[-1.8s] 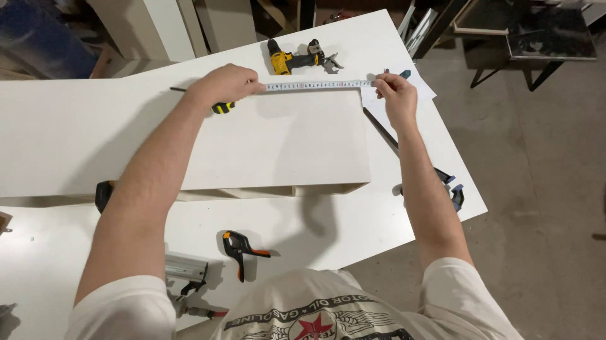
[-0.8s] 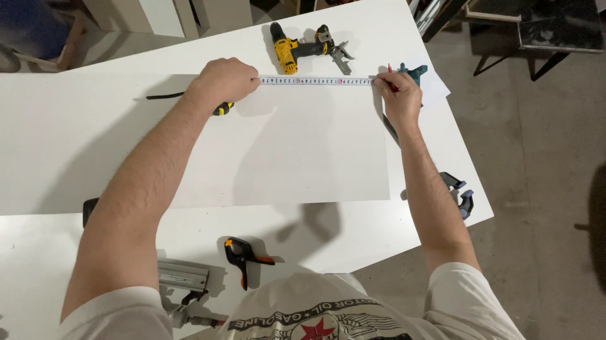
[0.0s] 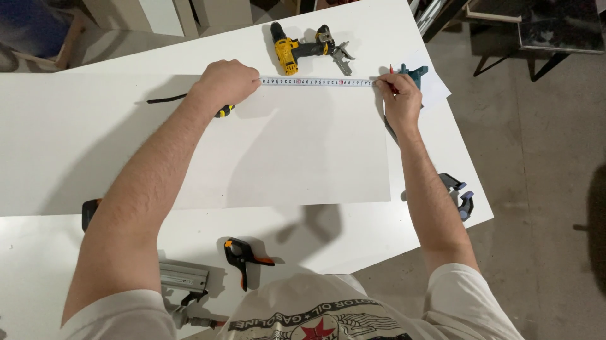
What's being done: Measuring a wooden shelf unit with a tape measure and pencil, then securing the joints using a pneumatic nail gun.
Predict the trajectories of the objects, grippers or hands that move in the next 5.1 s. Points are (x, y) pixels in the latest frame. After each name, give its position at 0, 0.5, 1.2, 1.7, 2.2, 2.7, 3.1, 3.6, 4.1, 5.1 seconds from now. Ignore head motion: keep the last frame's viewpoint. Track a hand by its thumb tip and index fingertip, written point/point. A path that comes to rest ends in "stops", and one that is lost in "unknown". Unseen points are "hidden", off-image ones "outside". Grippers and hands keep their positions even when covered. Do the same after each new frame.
yellow and black tape measure: (224, 110) (225, 112) (225, 111) (222, 114) (222, 163) (224, 163) (226, 165) (227, 169) stops
short red pencil: (392, 76) (392, 75) (393, 75) (399, 75) (402, 130) (398, 129) (401, 128) (391, 118) (326, 135) (325, 143)
left hand: (254, 79)/(243, 92) (254, 79)/(243, 92) (254, 78)/(243, 92) (259, 87)/(242, 100) (259, 144)/(242, 153) (253, 137)/(242, 148) stops
right hand: (380, 82)/(379, 79) (380, 83)/(378, 80) (381, 83)/(378, 80) (389, 88)/(387, 86) (390, 137)/(391, 133) (386, 135)/(387, 132) (389, 135)/(389, 130) (389, 129)/(380, 118) (322, 139)/(318, 132) (319, 145)/(318, 139)

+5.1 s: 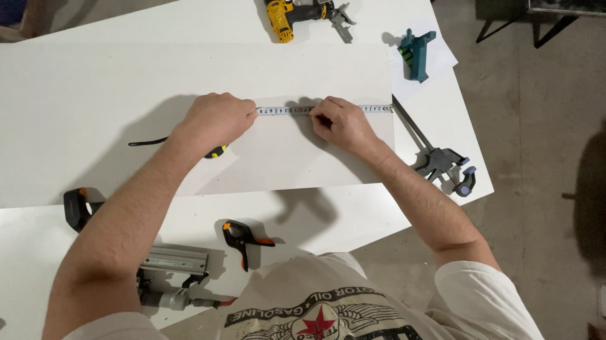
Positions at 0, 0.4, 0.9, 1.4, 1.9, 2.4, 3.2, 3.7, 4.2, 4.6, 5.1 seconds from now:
yellow and black tape measure: (216, 151) (216, 151) (217, 151) (217, 150) (215, 146) (213, 139) (214, 84) (203, 76) stops
short red pencil: (323, 119) (323, 118) (321, 119) (323, 115) (421, 168) (370, 230) (374, 231) (369, 231) stops
left hand: (241, 110)/(236, 128) (240, 110)/(236, 128) (241, 110)/(236, 128) (241, 110)/(237, 127) (242, 110)/(236, 126) (244, 109)/(237, 121) (263, 67)/(242, 74) (254, 57)/(232, 66) (254, 57)/(234, 66) (251, 52)/(233, 61) (251, 56)/(243, 61)
right hand: (316, 122)/(315, 115) (314, 122)/(315, 115) (314, 121)/(314, 114) (315, 117)/(315, 110) (423, 161)/(413, 153) (369, 221)/(364, 213) (373, 219)/(365, 220) (369, 221)/(360, 223) stops

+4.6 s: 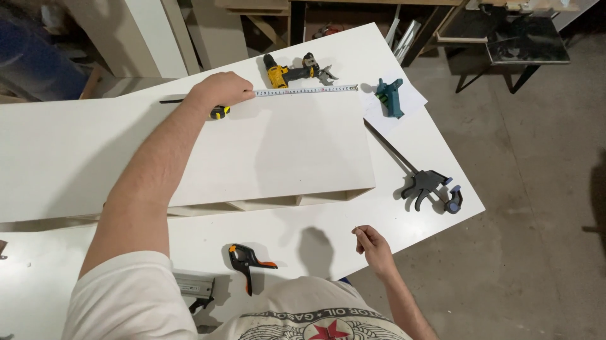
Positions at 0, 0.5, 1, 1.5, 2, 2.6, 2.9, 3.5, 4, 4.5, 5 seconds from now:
yellow and black tape measure: (219, 112) (218, 113) (213, 150) (215, 155) (229, 166) (375, 246) (378, 211) stops
short red pencil: (357, 233) (356, 232) (351, 234) (351, 233) (356, 234) hidden hidden hidden (338, 214) stops
black and orange spring clamp: (110, 213) (110, 213) (110, 213) (110, 213) (110, 213) (110, 213) (110, 213) (110, 213) (110, 213) (135, 232) (184, 243)
left hand: (252, 93)/(239, 101) (251, 95)/(246, 100) (254, 135)/(238, 143) (252, 136)/(238, 144) (271, 148)/(258, 156) (353, 252)/(348, 233) (306, 277)/(297, 281) (133, 322)/(136, 323) (105, 278)/(115, 269) (147, 195)/(147, 190) (150, 202)/(150, 193)
right hand: (359, 231)/(353, 234) (357, 230)/(352, 233) (352, 232)/(347, 236) (351, 233)/(346, 236) (353, 232)/(350, 239) (372, 245)/(385, 252) (367, 217)/(384, 212) (330, 221)/(335, 212) (90, 263)/(136, 246) (121, 261)/(137, 256) (172, 270)/(193, 247)

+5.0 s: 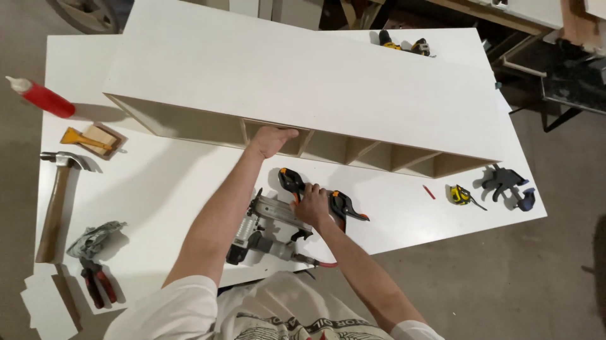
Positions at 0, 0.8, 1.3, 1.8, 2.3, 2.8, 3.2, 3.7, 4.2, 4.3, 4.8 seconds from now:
white wooden spacer block: (276, 135) (277, 131) (281, 134) (271, 133) (273, 136) (272, 135) (272, 138) (272, 136) (260, 143) (233, 165) (150, 189)
left hand: (285, 137)/(284, 130) (303, 121)/(320, 128) (294, 122)/(317, 128) (308, 126)/(314, 138) (299, 143)/(293, 149) (293, 148)/(287, 153) (292, 146)/(287, 152) (290, 146)/(285, 152) (277, 160)/(271, 167) (250, 180)/(245, 156) (157, 192)/(159, 198)
right hand: (289, 203)/(306, 188) (312, 140)/(318, 125) (316, 133)/(321, 123) (298, 143)/(307, 139) (309, 132)/(298, 109) (314, 128)/(290, 106) (306, 138)/(301, 119) (304, 127)/(297, 111) (285, 149)/(279, 155) (255, 161)/(264, 163) (269, 247)/(268, 233)

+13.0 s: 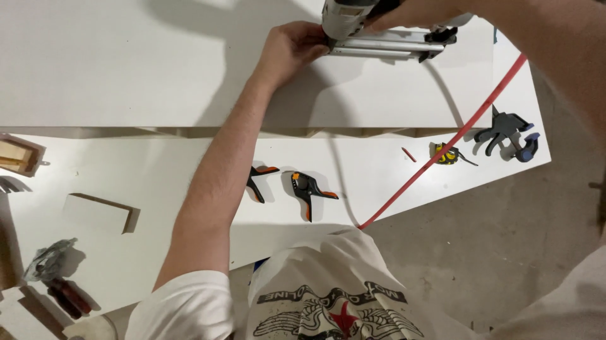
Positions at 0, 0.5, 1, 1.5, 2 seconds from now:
silver pneumatic nail gun with red hose: (369, 24) (424, 31) (484, 39) (472, 38) (472, 35)
left hand: (325, 53)/(327, 38) (376, 49)/(378, 30) (427, 65)/(431, 46) (420, 63)/(424, 46) (422, 62)/(426, 46)

